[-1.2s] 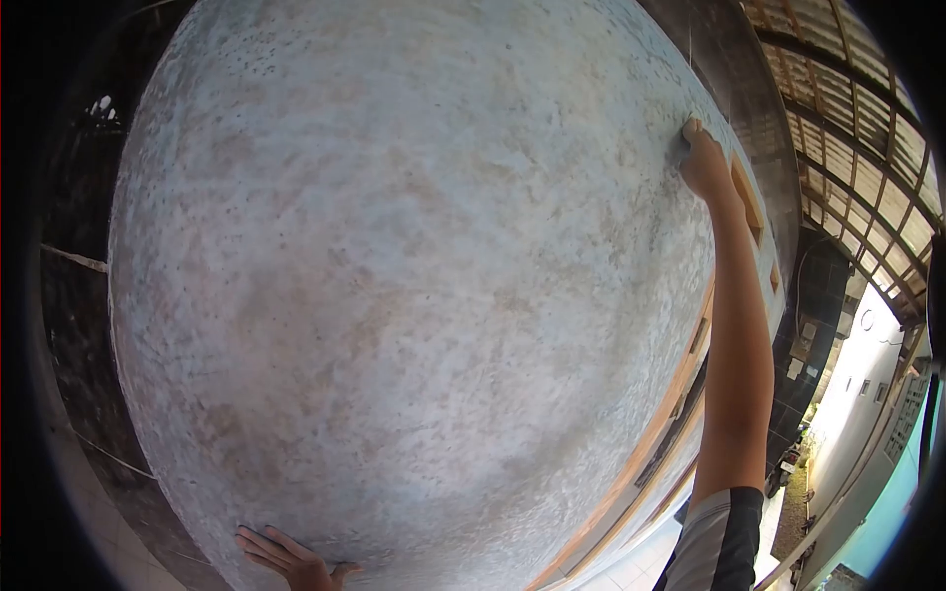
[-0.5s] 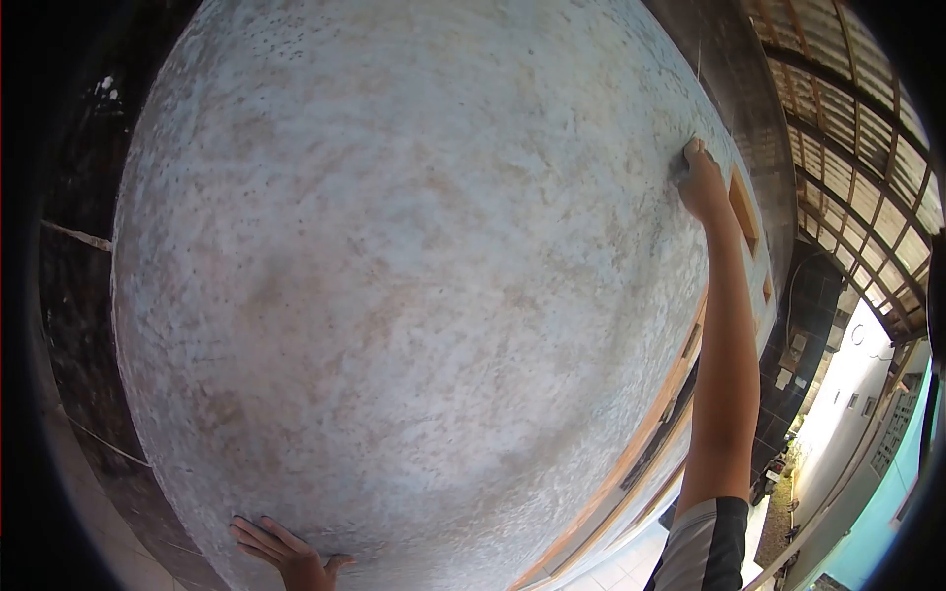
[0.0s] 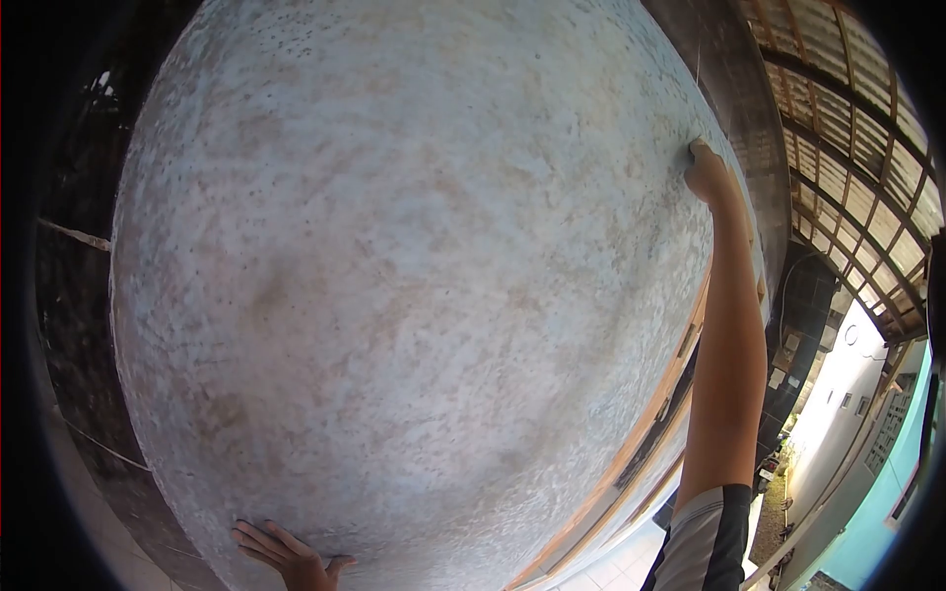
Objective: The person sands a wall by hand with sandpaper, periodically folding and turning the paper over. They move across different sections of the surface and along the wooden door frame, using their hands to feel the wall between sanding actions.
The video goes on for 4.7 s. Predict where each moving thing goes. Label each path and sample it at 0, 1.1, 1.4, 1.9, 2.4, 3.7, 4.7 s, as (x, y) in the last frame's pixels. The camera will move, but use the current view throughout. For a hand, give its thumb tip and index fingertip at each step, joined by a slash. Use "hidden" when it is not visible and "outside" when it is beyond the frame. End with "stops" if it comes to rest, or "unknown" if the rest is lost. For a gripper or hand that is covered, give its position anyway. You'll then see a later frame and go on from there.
left hand: (350, 561)/(260, 523) (350, 559)/(258, 521) (349, 557)/(256, 520) (356, 564)/(258, 524) (359, 570)/(270, 534) stops

